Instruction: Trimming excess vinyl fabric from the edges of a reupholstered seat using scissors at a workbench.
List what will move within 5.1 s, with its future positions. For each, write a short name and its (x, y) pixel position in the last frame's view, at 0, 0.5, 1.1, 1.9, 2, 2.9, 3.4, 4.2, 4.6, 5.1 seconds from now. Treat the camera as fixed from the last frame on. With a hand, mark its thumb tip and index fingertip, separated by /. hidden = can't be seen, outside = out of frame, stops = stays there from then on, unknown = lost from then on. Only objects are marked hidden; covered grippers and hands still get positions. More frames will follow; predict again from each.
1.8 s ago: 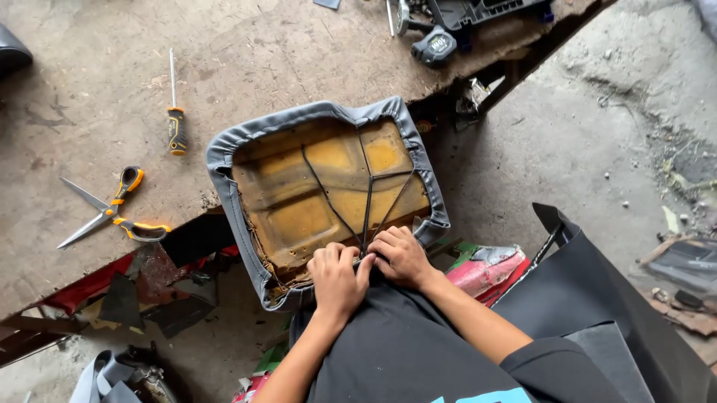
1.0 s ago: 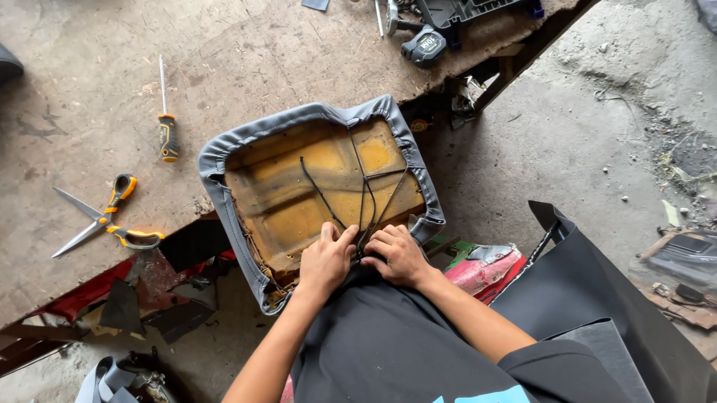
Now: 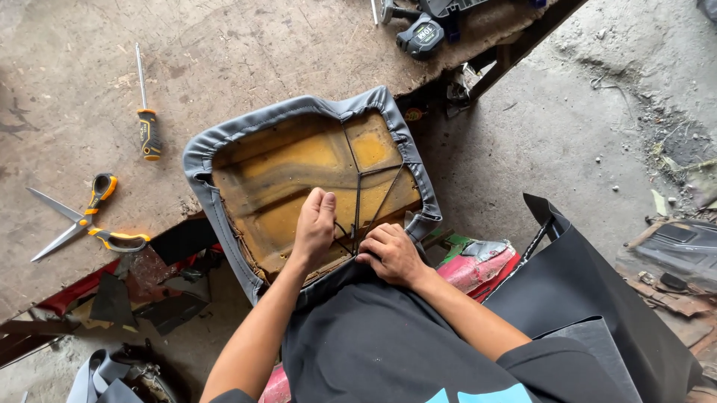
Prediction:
seat cushion with grey vinyl cover: (310, 193) (314, 175) (319, 156) (318, 151) (318, 153) (318, 152) (318, 149) (320, 151) stops
black lacing cord: (357, 213) (361, 193) (369, 167) (369, 159) (369, 157) (369, 152) (368, 152) (369, 154) (373, 158) (372, 165)
left hand: (331, 192)/(334, 211) (332, 166)/(326, 178) (354, 213)/(344, 187) (366, 191)/(338, 185) (364, 184)/(339, 182) (361, 175)/(335, 175) (358, 174)/(334, 174) (358, 173)/(335, 172) (374, 190)/(351, 196) (367, 200)/(346, 212)
right hand: (354, 256)/(361, 251) (360, 235)/(370, 231) (377, 189)/(389, 188) (398, 175)/(402, 182) (397, 173)/(401, 182) (409, 134)/(417, 148) (415, 151)/(439, 130) (382, 177)/(382, 178) (383, 192)/(387, 168) (380, 193)/(388, 171)

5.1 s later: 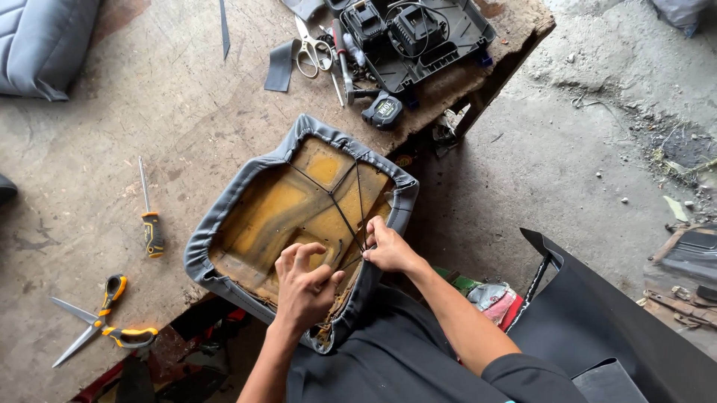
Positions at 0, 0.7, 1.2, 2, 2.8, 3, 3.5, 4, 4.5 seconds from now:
black lacing cord: (353, 229) (361, 237) (373, 226) (377, 183) (377, 223) (368, 233) (362, 241) (363, 217) (365, 200)
left hand: (343, 272)/(325, 286) (224, 297)/(251, 290) (365, 213)/(367, 213) (355, 246)/(353, 240) (338, 284)/(347, 291) (331, 325)/(338, 333) (322, 341)/(334, 335) (365, 254)/(359, 248) (356, 257)/(350, 251)
right hand: (364, 255)/(369, 233) (364, 253)/(373, 234) (361, 256)/(368, 241) (359, 251)/(368, 238) (365, 254)/(373, 240) (367, 258)/(375, 244) (358, 262)/(375, 250) (362, 260)/(369, 258) (359, 258)/(371, 250)

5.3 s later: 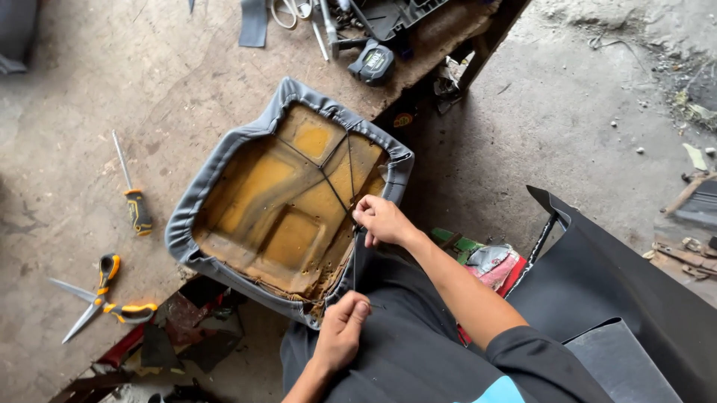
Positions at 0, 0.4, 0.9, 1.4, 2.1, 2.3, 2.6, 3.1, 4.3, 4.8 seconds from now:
seat cushion with grey vinyl cover: (291, 201) (289, 208) (286, 210) (295, 212) (273, 212) (275, 211) (277, 208) (295, 177) (246, 195) (247, 196)
orange-handled scissors: (99, 301) (99, 301) (99, 301) (99, 301) (99, 301) (99, 301) (99, 301) (99, 301) (128, 369) outside
black lacing cord: (348, 215) (337, 226) (273, 255) (256, 284) outside outside outside outside outside (167, 306)
left hand: (365, 302)/(367, 314) (353, 341)/(349, 357) (260, 320)/(256, 317) (300, 309)/(269, 302) (286, 321)/(266, 301) (282, 323)/(265, 301) (283, 330)/(265, 301) (213, 294)/(200, 287) (153, 399)/(151, 400) outside
right hand: (355, 213)/(359, 219) (343, 227)/(355, 233) (342, 204)/(356, 209) (326, 173)/(321, 164) (338, 198)/(331, 177) (367, 200)/(389, 180) (361, 211)/(397, 191) (356, 184)/(376, 150) (291, 268)/(302, 215) (302, 265)/(321, 244)

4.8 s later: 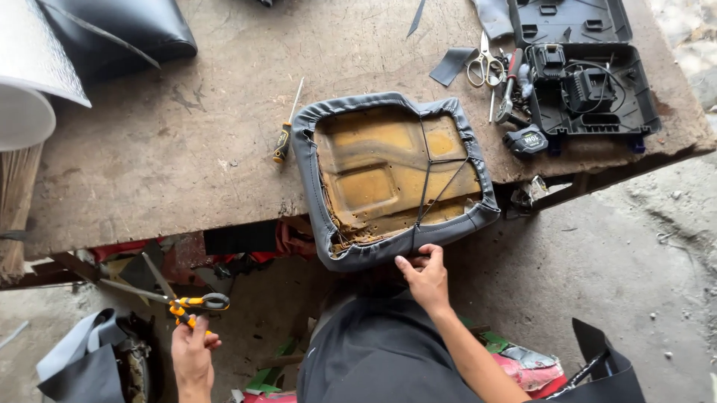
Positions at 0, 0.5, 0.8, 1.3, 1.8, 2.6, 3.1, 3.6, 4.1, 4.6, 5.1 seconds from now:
orange-handled scissors: (176, 305) (233, 291) (251, 284) (271, 268) (304, 266) (379, 222) (384, 207) (236, 195) (236, 180) stops
black lacing cord: (421, 207) (424, 211) (427, 213) (429, 216) (430, 216) (432, 197) (423, 191) stops
short black cord piece: hidden hidden hidden hidden hidden hidden (491, 215) (429, 212) (356, 224) stops
left hand: (200, 315)/(204, 324) (251, 320)/(246, 303) (271, 310)/(263, 289) (295, 288)/(274, 272) (327, 288)/(307, 289) (347, 227)/(347, 219) (352, 227)/(352, 222) (250, 218)/(247, 229) (273, 203)/(269, 199) (335, 243)/(313, 233) (335, 246)/(312, 232)
right hand: (399, 260)/(420, 253) (418, 256)/(421, 263) (430, 258)/(422, 259) (430, 274)/(424, 281) (455, 260)/(443, 263) (461, 218)/(450, 228) (474, 211)/(462, 219) (401, 250)/(417, 224) (327, 263)/(345, 243) (339, 261)/(343, 244) (336, 256)/(342, 245)

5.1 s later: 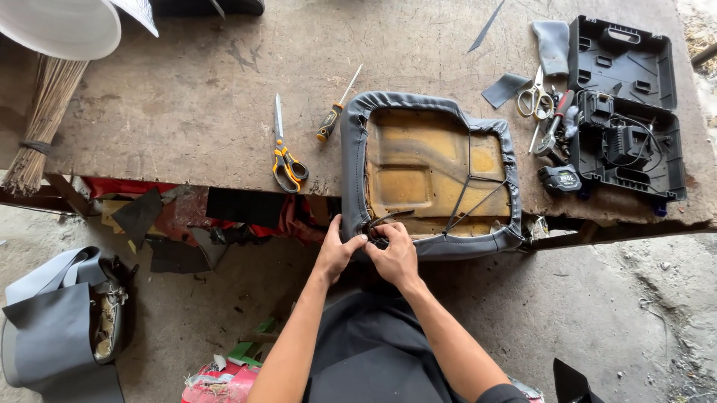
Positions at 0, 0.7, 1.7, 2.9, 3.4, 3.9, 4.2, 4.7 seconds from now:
seat cushion with grey vinyl cover: (428, 178) (428, 177) (428, 177) (427, 176) (427, 178) (446, 204) (450, 200) (422, 212)
short black cord piece: (388, 217) (388, 214) (387, 213) (390, 212) (390, 216) (438, 269) (453, 267) (453, 267)
left hand: (366, 233)/(340, 214) (353, 234)/(334, 216) (359, 233)/(343, 212) (359, 237)/(338, 219) (365, 237)/(338, 216) (351, 210)/(340, 201) (368, 161)/(348, 153) (331, 242)/(319, 230)
right hand: (364, 243)/(371, 234) (368, 252)/(368, 237) (370, 245)/(375, 228) (375, 249)/(382, 225) (373, 239)/(380, 234) (435, 283)/(444, 291) (491, 264)/(504, 265) (485, 258)/(481, 267)

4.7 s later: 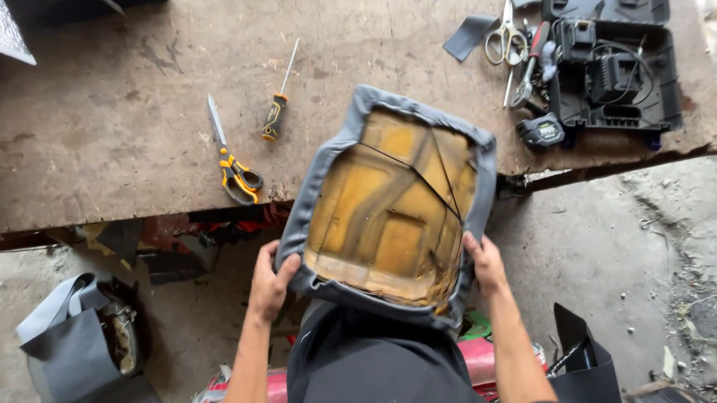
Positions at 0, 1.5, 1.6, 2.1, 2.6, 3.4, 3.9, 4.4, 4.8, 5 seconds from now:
seat cushion with grey vinyl cover: (389, 207) (406, 214) (404, 215) (404, 218) (404, 217) (399, 218) (400, 217) (396, 220) (402, 190) (412, 156)
short black cord piece: (435, 264) (431, 275) (430, 276) (432, 276) (434, 274) (430, 278) (427, 276) (424, 273) (421, 244) (416, 208)
left hand: (296, 258)/(284, 243) (393, 338)/(376, 330) (389, 340)/(376, 333) (385, 339)/(375, 339) (387, 330)/(381, 318) (386, 339)/(392, 333) (384, 331)/(379, 319) (353, 315)/(310, 290) (341, 273)/(308, 260) (315, 246)/(293, 232)
right hand: (467, 236)/(465, 244) (394, 335)/(406, 324) (392, 336)/(404, 324) (395, 335)/(405, 325) (405, 333)/(403, 317) (407, 338)/(401, 332) (401, 328)/(397, 320) (403, 326)/(399, 310) (387, 292)/(393, 282) (372, 243)/(378, 236)

